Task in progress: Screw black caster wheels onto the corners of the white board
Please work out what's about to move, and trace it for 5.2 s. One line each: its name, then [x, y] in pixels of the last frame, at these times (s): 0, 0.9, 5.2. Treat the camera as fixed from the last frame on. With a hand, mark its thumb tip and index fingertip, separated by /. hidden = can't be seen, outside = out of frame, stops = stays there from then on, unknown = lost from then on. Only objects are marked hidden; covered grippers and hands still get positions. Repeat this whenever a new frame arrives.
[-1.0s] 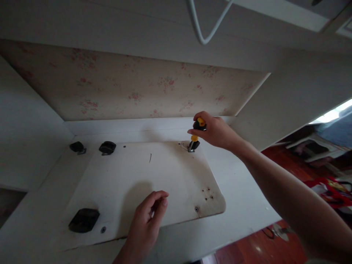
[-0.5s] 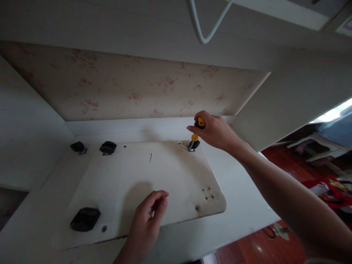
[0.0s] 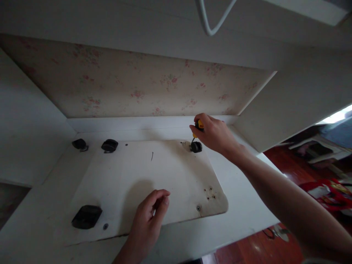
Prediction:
yellow and black screwdriver: [196, 132] [201, 137] hidden
left hand: [168, 197]/[170, 196] [168, 198]/[170, 197] [136, 193]/[134, 185]
right hand: [193, 127]/[194, 122] [200, 128]/[202, 125] unknown

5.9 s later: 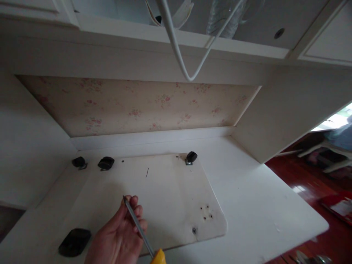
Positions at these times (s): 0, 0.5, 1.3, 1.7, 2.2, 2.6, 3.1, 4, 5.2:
yellow and black screwdriver: hidden [213, 206] [185, 150] [185, 150] [187, 154] [185, 148] [190, 143] [188, 144] [187, 145]
small dark screw: [124, 197] [163, 165] hidden hidden hidden [181, 166] stops
left hand: [129, 211]/[129, 200] [147, 204]/[145, 204] [138, 231]/[142, 234] [139, 230]/[142, 232] [140, 230]/[142, 232] [140, 231]/[142, 234] stops

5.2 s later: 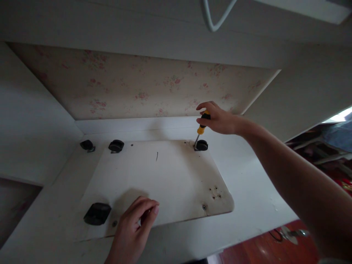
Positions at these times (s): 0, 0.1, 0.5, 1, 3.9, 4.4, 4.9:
right hand: [198, 120]/[197, 112] [197, 120]/[198, 114] [199, 122]/[201, 114] [200, 122]/[200, 113] [196, 119]/[202, 113] [196, 122]/[203, 115] [203, 122]/[207, 114]

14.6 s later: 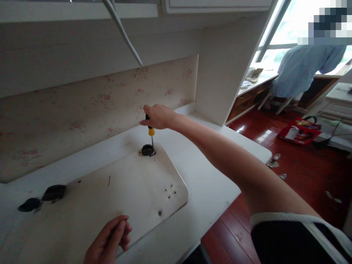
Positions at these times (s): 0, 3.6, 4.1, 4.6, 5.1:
yellow and black screwdriver: [151, 131] [145, 130] [146, 131] [143, 132] [139, 121]
black caster wheel: [30, 205] hidden hidden [78, 241] [152, 192]
right hand: [142, 123]/[144, 116] [137, 122]/[146, 117] [137, 121]/[147, 118] [131, 120]/[143, 118] [136, 107]/[140, 106]

